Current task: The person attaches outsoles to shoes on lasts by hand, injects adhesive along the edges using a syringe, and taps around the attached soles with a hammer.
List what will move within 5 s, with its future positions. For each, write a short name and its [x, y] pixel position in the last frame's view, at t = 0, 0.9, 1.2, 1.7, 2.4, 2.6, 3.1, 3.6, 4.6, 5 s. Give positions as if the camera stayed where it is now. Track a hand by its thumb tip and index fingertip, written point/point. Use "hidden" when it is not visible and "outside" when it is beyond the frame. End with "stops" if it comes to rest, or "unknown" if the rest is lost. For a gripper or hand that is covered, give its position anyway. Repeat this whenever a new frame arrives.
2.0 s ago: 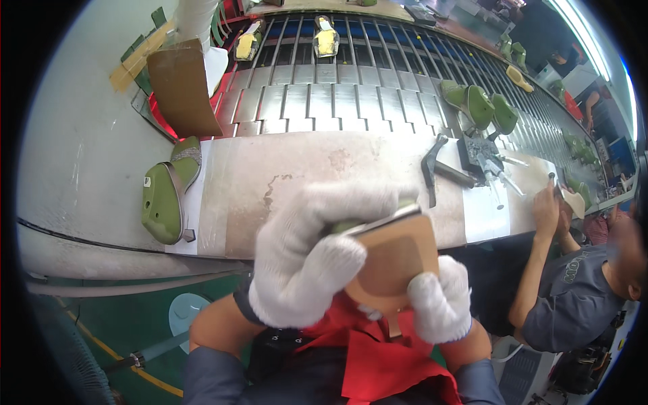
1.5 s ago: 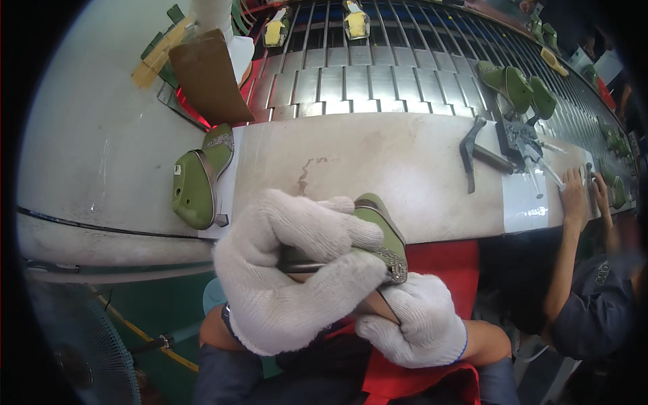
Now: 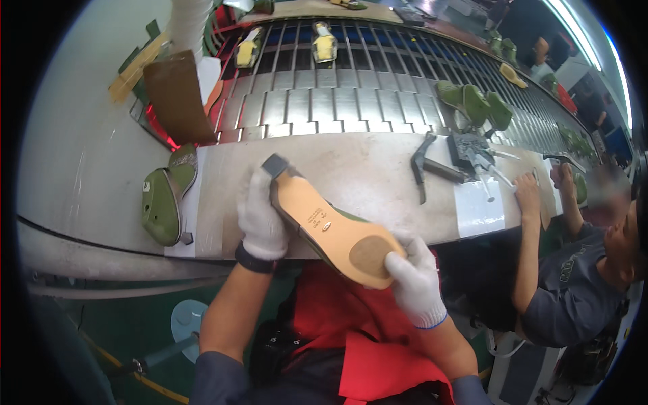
green high-heeled sandal on last: [332, 228] [302, 232] [300, 233] [323, 214] [325, 215] [327, 217] [329, 220] [309, 209] [312, 202] [322, 195]
left hand: [258, 170]/[284, 165] [272, 183]/[315, 188] [269, 185]/[313, 187] [313, 134]/[333, 144] [317, 133]/[335, 142] [316, 132]/[335, 139] [321, 135]/[333, 138] [306, 256]/[288, 233] [310, 225]/[296, 179] [313, 220]/[303, 175]
right hand: [388, 251]/[385, 227] [324, 255]/[307, 223] [321, 251]/[304, 219] [334, 183]/[344, 177] [323, 196]/[336, 189] [327, 199]/[341, 190] [310, 182]/[324, 166] [350, 211]/[333, 180] [338, 217]/[331, 202] [354, 202]/[341, 161]

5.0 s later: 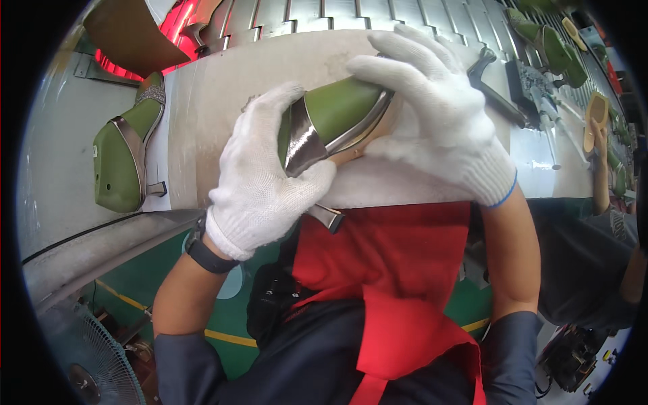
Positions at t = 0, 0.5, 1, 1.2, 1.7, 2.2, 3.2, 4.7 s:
green high-heeled sandal on last: [329, 122] [339, 121] [355, 131] [367, 128] [379, 129] [373, 124] [393, 107] [343, 137]
cobbler's hammer: [484, 83] [484, 83] [494, 86] [475, 101] [465, 178] [482, 137] [428, 210] [414, 222]
left hand: [315, 157]/[299, 89] [320, 166]/[314, 79] [326, 177]/[317, 84] [360, 163]/[369, 61] [362, 170]/[401, 69] [365, 176]/[382, 63] [370, 175]/[384, 63] [331, 139]/[338, 93]
right hand: [380, 132]/[361, 68] [372, 141]/[367, 70] [475, 93]/[484, 64] [486, 106]/[478, 77] [436, 156]/[430, 130] [432, 134]/[434, 96] [385, 182]/[392, 145] [378, 225]/[402, 176]

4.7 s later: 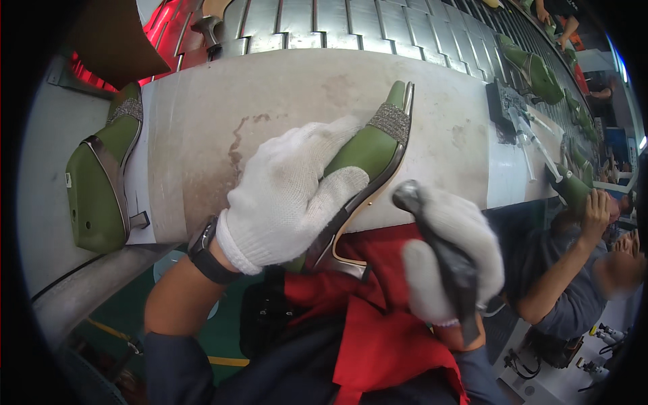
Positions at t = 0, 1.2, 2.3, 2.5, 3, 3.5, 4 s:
green high-heeled sandal on last: [359, 167] [381, 151] [430, 132] [465, 177] [470, 249] [333, 175] [321, 175]
cobbler's hammer: [448, 253] [497, 148] [465, 147] [560, 236] [612, 284] [479, 302] [465, 260]
left hand: [348, 169]/[353, 120] [391, 174]/[380, 101] [465, 198]/[494, 14] [483, 207]/[549, 92] [469, 233]/[559, 157] [392, 259]/[400, 227] [357, 233]/[344, 206]
right hand: [408, 255]/[434, 213] [466, 139]/[465, 103] [444, 130]/[432, 120] [539, 225]/[552, 177] [567, 313]/[600, 222] [439, 302]/[448, 268] [428, 268]/[431, 226]

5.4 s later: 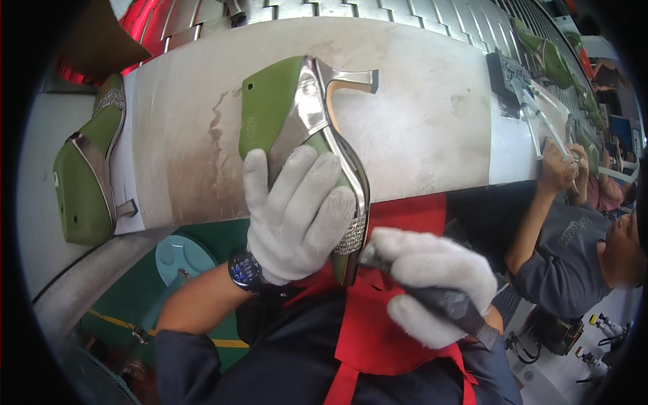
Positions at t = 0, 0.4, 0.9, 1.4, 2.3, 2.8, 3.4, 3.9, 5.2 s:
green high-heeled sandal on last: [309, 142] [309, 151] [309, 154] [312, 159] [313, 145] [239, 130] [335, 252] [333, 255] [327, 273]
cobbler's hammer: [435, 296] [459, 262] [462, 175] [436, 124] [521, 234] [457, 104] stops
left hand: [341, 204]/[347, 189] [350, 217]/[343, 213] [355, 217]/[345, 229] [370, 231]/[373, 217] [349, 200]/[351, 189] [46, 166]/[170, 25] [245, 180]/[321, 184] [279, 198]/[317, 176] [340, 247]/[342, 209]
right hand: [387, 296]/[394, 272] [400, 260]/[400, 228] [415, 196]/[408, 165] [377, 125]/[379, 95] [452, 247]/[451, 197] [444, 181]/[474, 123] [399, 296]/[351, 266] [386, 293]/[346, 277] [529, 112]/[528, 91]

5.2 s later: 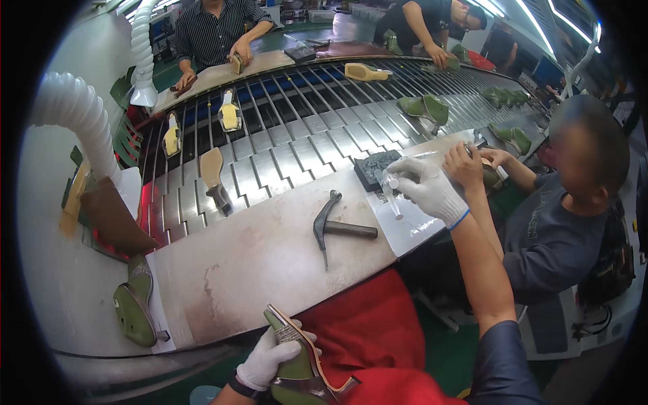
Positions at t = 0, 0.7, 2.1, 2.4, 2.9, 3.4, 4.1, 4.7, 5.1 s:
green high-heeled sandal on last: [299, 364] [301, 359] [302, 360] [302, 361] [306, 361] [312, 369] [311, 360] [310, 359] [258, 292]
adhesive syringe: [397, 180] [381, 303] [345, 365] [347, 368] [378, 327] [419, 180] stops
left hand: [294, 343]/[299, 323] [306, 344]/[305, 316] [307, 352]/[306, 321] [306, 352]/[306, 322] [305, 351]/[306, 320] [300, 346]/[309, 323] [321, 342]/[328, 326] [325, 340]/[323, 322] [227, 260]/[252, 256]
right hand: [393, 185]/[386, 170] [404, 404]/[378, 307] outside/[359, 391] outside/[359, 394] [427, 404]/[394, 334] [444, 165]/[429, 166] [331, 334]/[332, 331] [339, 350]/[344, 343] [320, 334]/[292, 309]

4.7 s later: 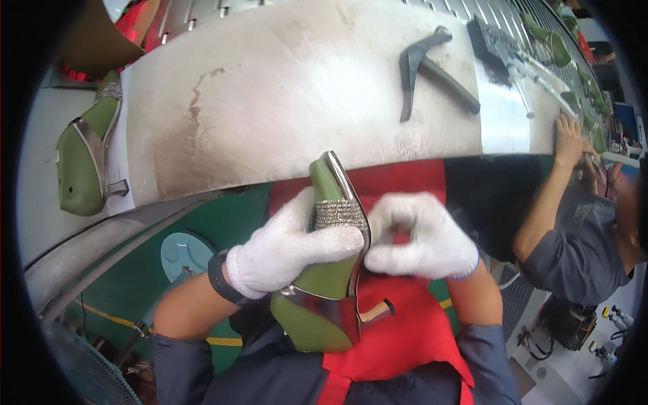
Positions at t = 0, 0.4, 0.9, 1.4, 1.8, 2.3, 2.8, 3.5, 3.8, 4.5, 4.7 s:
green high-heeled sandal on last: [326, 263] [275, 125] [289, 62] [130, 133] [104, 125] stops
green high-heeled sandal on last: [87, 152] [87, 152] [97, 139] [37, 175] [187, 133] [316, 180] [334, 188] [274, 34] [274, 166] [315, 214] [315, 214]
cobbler's hammer: [420, 66] [420, 66] [420, 66] [420, 66] [420, 66] [420, 66] [420, 66] [420, 66] [420, 66] [429, 170] [411, 165]
left hand: [359, 239]/[354, 200] [236, 54]/[286, 57] [111, 161]/[97, 150] [51, 293]/[54, 187] [141, 260]/[205, 160] [295, 310]/[291, 210] [303, 304]/[307, 218] [353, 182]/outside [354, 253]/[295, 78] [362, 256]/[318, 147] [359, 251]/[319, 146]
right hand: [366, 253]/[374, 241] [353, 224]/[335, 173] [319, 128]/[337, 45] [121, 158]/[135, 84] [315, 70]/[281, 51] [415, 136]/[331, 94] [443, 161]/[353, 93] [277, 142]/outside [355, 200]/[346, 86] [403, 187]/[387, 148] [384, 197]/[354, 149]

